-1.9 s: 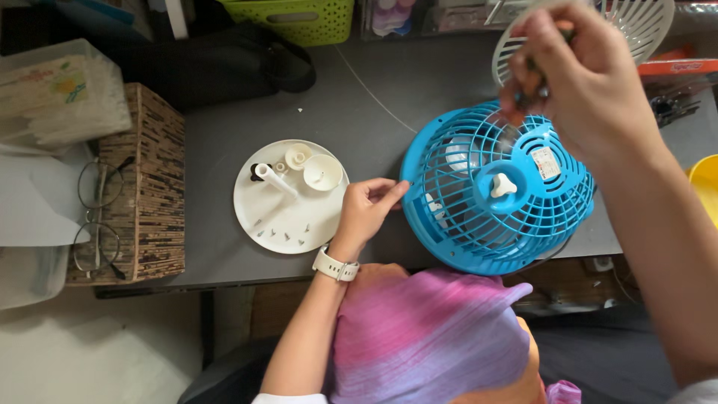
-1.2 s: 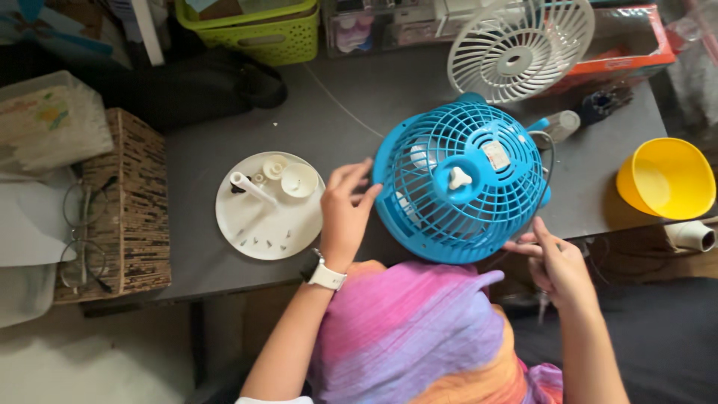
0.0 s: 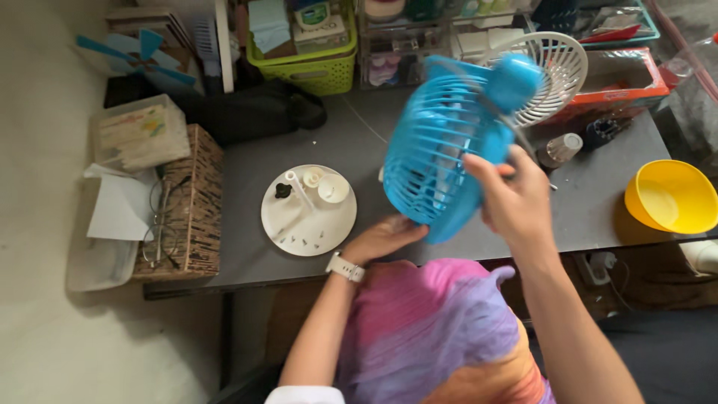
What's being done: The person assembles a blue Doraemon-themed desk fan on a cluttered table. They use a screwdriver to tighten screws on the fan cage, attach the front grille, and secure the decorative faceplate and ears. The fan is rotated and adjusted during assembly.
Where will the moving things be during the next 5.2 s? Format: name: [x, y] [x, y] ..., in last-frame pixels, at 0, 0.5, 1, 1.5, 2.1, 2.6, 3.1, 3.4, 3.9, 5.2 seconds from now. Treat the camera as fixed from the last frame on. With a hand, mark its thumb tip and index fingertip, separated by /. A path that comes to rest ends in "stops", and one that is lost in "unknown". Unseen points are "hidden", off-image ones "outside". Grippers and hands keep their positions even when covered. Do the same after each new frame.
blue fan body with domed cage: [447, 151] [396, 147] [393, 145] [395, 145] [399, 144] [449, 142] [433, 191] [426, 194] [424, 182] [407, 167]
orange and dark green screwdriver: [470, 192] [412, 122] [412, 120] [415, 121] [422, 121] hidden hidden hidden [521, 216] [390, 190]
blue Doraemon front grille: [482, 163] [433, 156] [432, 154] [433, 155] [437, 154] hidden hidden hidden hidden hidden
left hand: [425, 230]/[433, 214] [418, 211]/[438, 207] [413, 209]/[435, 205] [415, 211]/[435, 205] [415, 207]/[435, 204] [387, 205]/[400, 207] [366, 234]/[365, 220] [371, 229]/[367, 218] [366, 225]/[352, 201] [373, 227]/[368, 209]
right hand: [471, 162]/[479, 167] [393, 125]/[418, 129] [394, 122]/[419, 131] [396, 124]/[419, 132] [400, 122]/[425, 133] [527, 125]/[520, 143] [515, 209]/[496, 206] [494, 211]/[483, 220] [529, 198]/[540, 191] [372, 194]/[382, 184]

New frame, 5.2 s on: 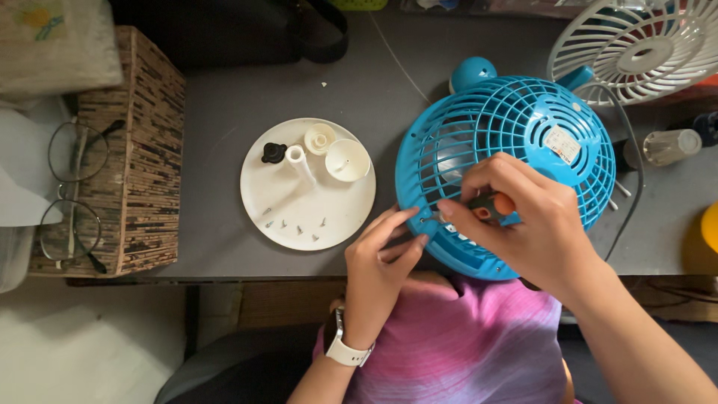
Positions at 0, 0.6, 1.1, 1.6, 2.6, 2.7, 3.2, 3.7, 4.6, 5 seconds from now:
blue fan body with domed cage: [503, 163] [506, 164] [521, 144] [542, 151] stops
orange and dark green screwdriver: [482, 209] [461, 216] [446, 225] [446, 223] [451, 202] [451, 202] [442, 212] [477, 208] [457, 217] [465, 231]
left hand: [423, 240]/[416, 209] [424, 238]/[417, 206] [429, 231]/[428, 212] [422, 247]/[439, 204] [438, 221]/[439, 198] [438, 221]/[439, 199] [434, 225]/[435, 196] [440, 226]/[454, 203] [444, 229]/[461, 207] [444, 232]/[453, 205]
right hand: [445, 207]/[469, 197] [447, 236]/[449, 197] [453, 259]/[434, 221] [483, 246]/[460, 217] [478, 219]/[439, 181] [478, 217]/[436, 179] [485, 240]/[449, 218] [477, 231]/[464, 192] [487, 241]/[482, 217] [500, 284]/[482, 269]

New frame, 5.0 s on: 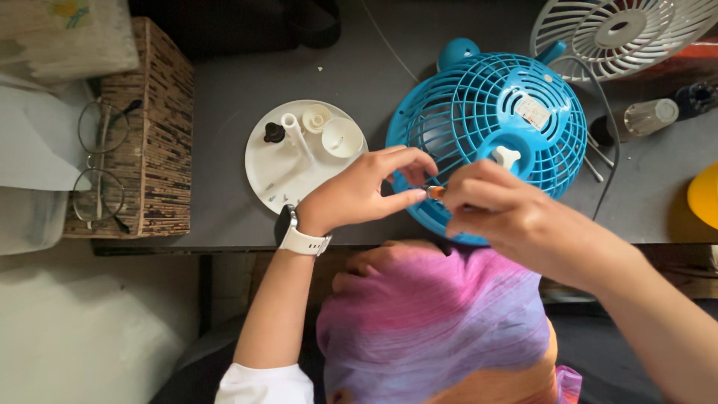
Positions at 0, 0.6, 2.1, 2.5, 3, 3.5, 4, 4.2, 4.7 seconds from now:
blue fan body with domed cage: [486, 140] [486, 140] [486, 140] [564, 97] [547, 112] [547, 112] [515, 122] [505, 125] [513, 126]
orange and dark green screwdriver: [442, 194] [443, 157] [683, 252] [567, 222] [563, 226] [542, 216] [543, 234] [521, 244] [517, 237]
left hand: [426, 198]/[434, 174] [437, 194]/[430, 165] [457, 205]/[446, 194] [474, 222]/[479, 215] [474, 226]/[482, 216] [495, 229]/[517, 203] [497, 228]/[511, 220] [491, 233]/[490, 231] [467, 213]/[473, 200]
right hand: [475, 242]/[457, 227] [430, 169]/[442, 159] [688, 261]/[681, 249] [557, 225]/[589, 204] [550, 230]/[582, 206] [538, 239]/[547, 213] [552, 284]/[560, 263] [536, 261]/[541, 235] [525, 259]/[514, 232]

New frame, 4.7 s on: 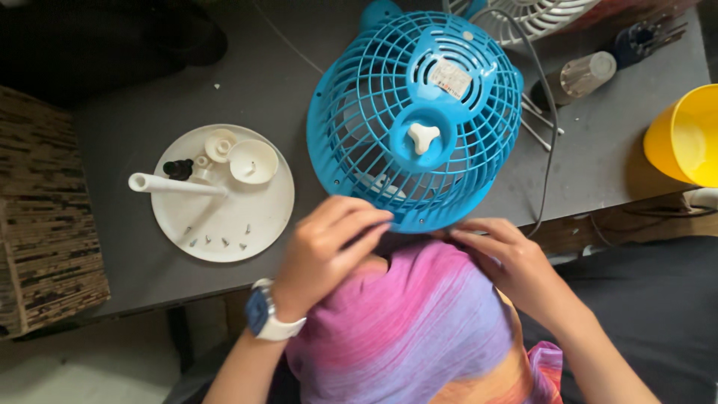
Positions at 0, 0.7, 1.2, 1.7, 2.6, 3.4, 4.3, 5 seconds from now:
orange and dark green screwdriver: [458, 236] [486, 230] [457, 223] [443, 231] [448, 230] [512, 203] [519, 193] [519, 193]
left hand: [383, 231]/[385, 215] [388, 243]/[400, 228] [386, 240]/[396, 227] [385, 239]/[395, 226] [385, 236]/[393, 225] [387, 235]/[392, 234] [389, 235]/[412, 217] [403, 230]/[423, 209]
right hand: [469, 258]/[453, 231] [529, 256]/[491, 225] [486, 253]/[463, 224] [484, 245]/[483, 232] [473, 251]/[475, 230] [510, 217]/[516, 211] [470, 205]/[489, 185] [462, 204]/[434, 209]

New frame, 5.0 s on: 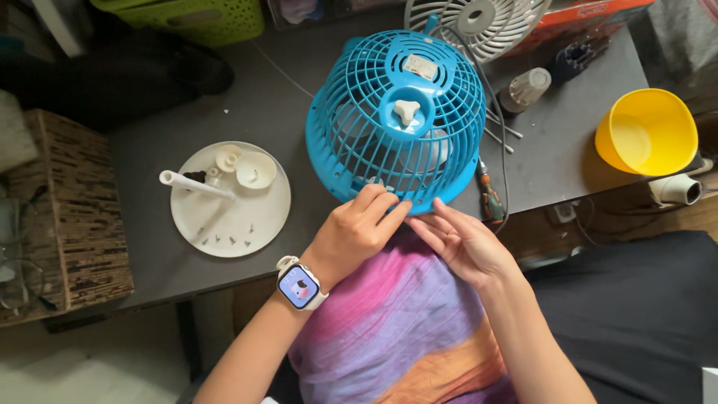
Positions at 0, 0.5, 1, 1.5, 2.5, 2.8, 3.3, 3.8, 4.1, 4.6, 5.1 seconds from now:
orange and dark green screwdriver: [488, 193] [488, 193] [488, 193] [488, 191] [448, 161] [447, 164] [438, 160] [425, 162] [448, 175] [444, 189] [441, 209]
left hand: [390, 221]/[405, 199] [397, 218]/[408, 194] [416, 216]/[436, 216] [395, 212]/[410, 211] [388, 206]/[414, 201] [390, 206]/[415, 203] [392, 205]/[418, 201] [394, 207]/[416, 203] [394, 206]/[416, 204] [401, 211]/[420, 208] [399, 209]/[418, 210]
right hand: [443, 200]/[421, 208] [449, 196]/[418, 203] [449, 198]/[427, 209] [484, 217]/[504, 201] [479, 163]/[474, 127] [474, 166]/[466, 133] [466, 162]/[455, 132] [458, 183]/[439, 161] [476, 200]/[458, 173] [476, 199]/[453, 183] [456, 216]/[444, 205]

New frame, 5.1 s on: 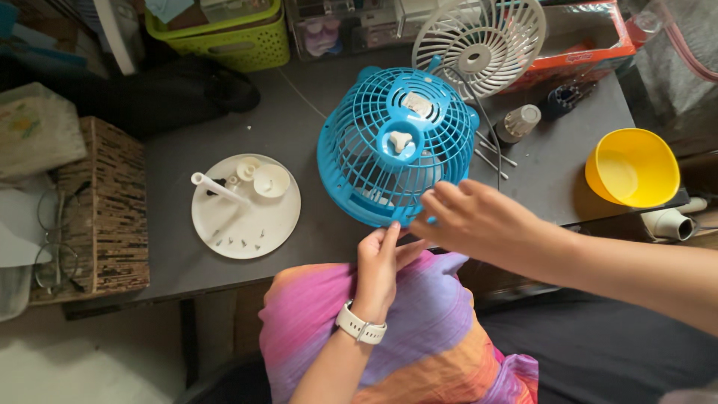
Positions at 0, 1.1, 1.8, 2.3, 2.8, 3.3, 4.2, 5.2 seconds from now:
blue fan body with domed cage: [396, 148] [395, 150] [398, 152] [407, 150] [367, 140] [373, 125] [355, 128] [364, 153]
orange and dark green screwdriver: [426, 219] [465, 217] [475, 191] [501, 166] [398, 61] [272, 74] [328, 169] [340, 129]
blue Doraemon front grille: hidden hidden hidden hidden [429, 133] [376, 125] [358, 123] [339, 120]
left hand: [395, 223]/[413, 225] [388, 224]/[408, 229] [351, 226]/[350, 227] [400, 225]/[339, 181] [368, 186]/[408, 185] [313, 175]/[357, 173] [323, 203]/[346, 196] [333, 197]/[338, 194]
right hand: [443, 228]/[431, 217] [436, 211]/[453, 222] [464, 188]/[456, 181] [470, 166]/[481, 173] [347, 91]/[386, 74] [268, 105]/[292, 91] [357, 221]/[344, 174] [364, 199]/[349, 131]

